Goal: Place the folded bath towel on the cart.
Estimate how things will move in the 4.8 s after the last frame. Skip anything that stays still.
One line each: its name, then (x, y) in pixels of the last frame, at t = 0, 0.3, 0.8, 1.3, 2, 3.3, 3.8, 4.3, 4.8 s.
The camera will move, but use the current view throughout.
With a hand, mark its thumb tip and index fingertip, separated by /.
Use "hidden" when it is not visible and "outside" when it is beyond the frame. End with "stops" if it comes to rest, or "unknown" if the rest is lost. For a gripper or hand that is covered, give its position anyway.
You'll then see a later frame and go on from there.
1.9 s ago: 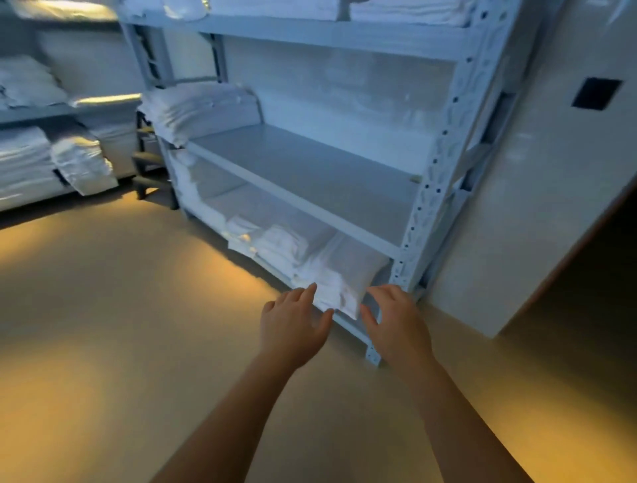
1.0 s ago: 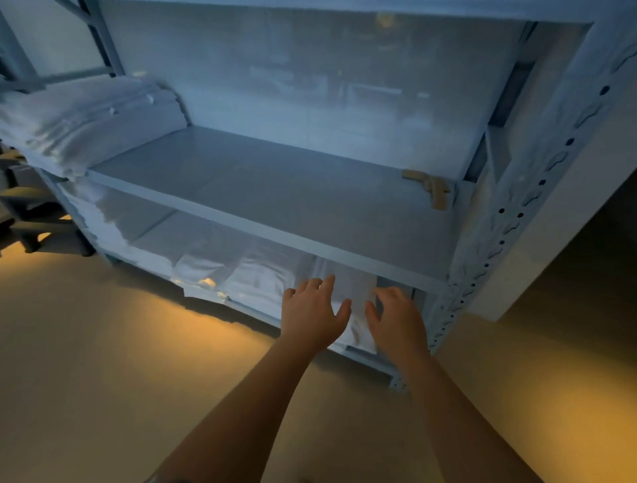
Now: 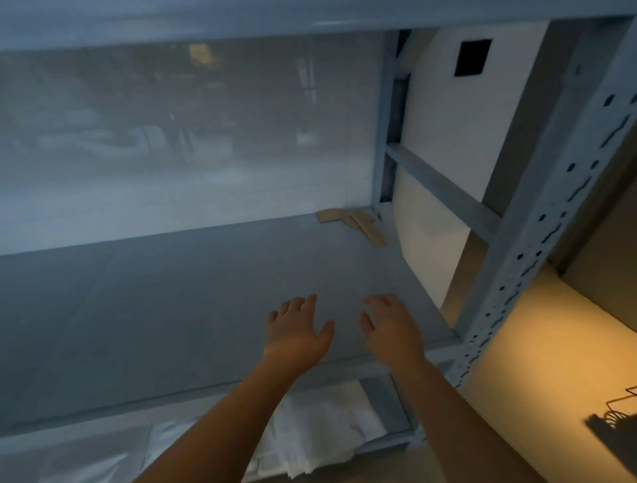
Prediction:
long brown paper packet: (368, 228) (368, 228) (357, 219) (352, 225) (342, 298) (379, 316) (377, 327) (376, 331) (376, 309)
small brown paper packet: (330, 215) (330, 215) (333, 216) (334, 220) (312, 293) (317, 327) (314, 353) (315, 358) (344, 332)
small brown paper packet: (351, 222) (351, 222) (348, 223) (346, 226) (332, 305) (354, 324) (357, 348) (360, 361) (365, 334)
left hand: (330, 317)/(311, 290) (340, 268)/(325, 246) (338, 225)/(330, 209) (337, 224)/(337, 215) (321, 310)/(322, 289) (367, 348)/(350, 308) (353, 380)/(349, 350) (340, 378)/(348, 358) (343, 338)/(350, 329)
right hand: (364, 312)/(367, 304) (359, 265)/(363, 255) (344, 227)/(354, 211) (346, 230)/(349, 215) (334, 313)/(332, 287) (392, 323)/(385, 316) (386, 329)/(381, 324) (379, 330)/(375, 325) (379, 310)/(375, 300)

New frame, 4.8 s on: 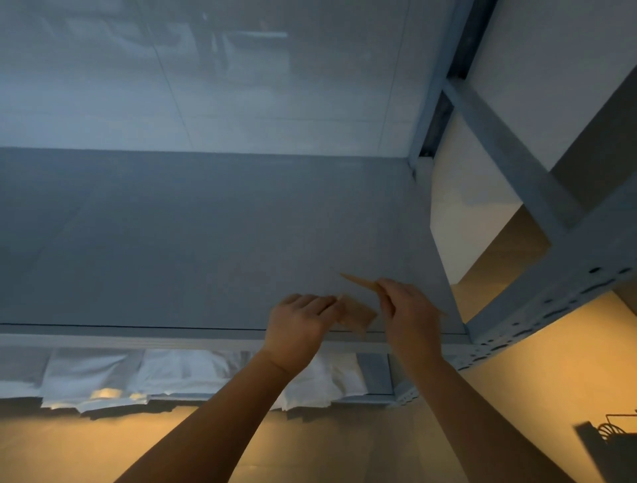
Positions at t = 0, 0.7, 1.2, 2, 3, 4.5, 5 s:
long brown paper packet: (380, 288) (582, 361) hidden hidden hidden hidden hidden
small brown paper packet: (333, 309) (451, 320) outside hidden hidden hidden hidden
small brown paper packet: (358, 316) (497, 351) hidden hidden hidden hidden hidden
left hand: (331, 315)/(341, 307) (423, 308)/(457, 314) outside unknown
right hand: (381, 291)/(380, 279) (585, 381)/(600, 349) unknown

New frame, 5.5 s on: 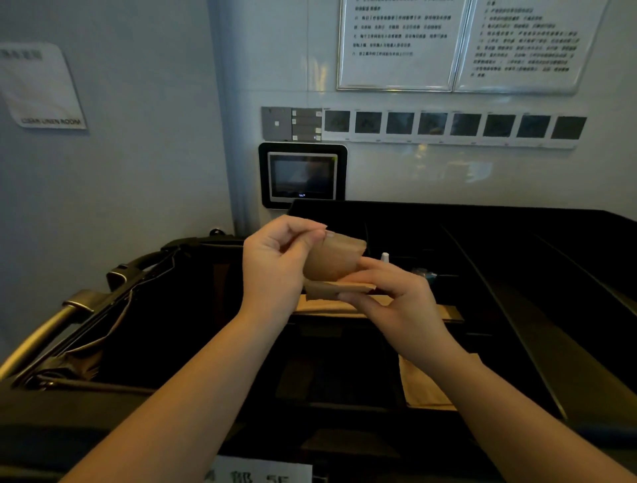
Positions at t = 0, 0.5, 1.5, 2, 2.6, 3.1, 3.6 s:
small brown paper packet: (332, 255) (287, 286) (282, 309) (308, 331) (338, 357) (338, 367) (342, 367)
small brown paper packet: (336, 289) (305, 290) (319, 358) (327, 384) (327, 384) hidden hidden
left hand: (318, 228)/(326, 225) (300, 292)/(319, 267) (275, 311)/(282, 296) (299, 336)/(304, 320) (324, 351)/(322, 357) (323, 386)/(315, 367) (341, 377)/(333, 343)
right hand: (342, 293)/(334, 278) (327, 313)/(314, 299) (333, 353)/(327, 344) (322, 349)/(317, 323) (350, 353)/(343, 349) (349, 385)/(351, 376) (346, 379)/(345, 352)

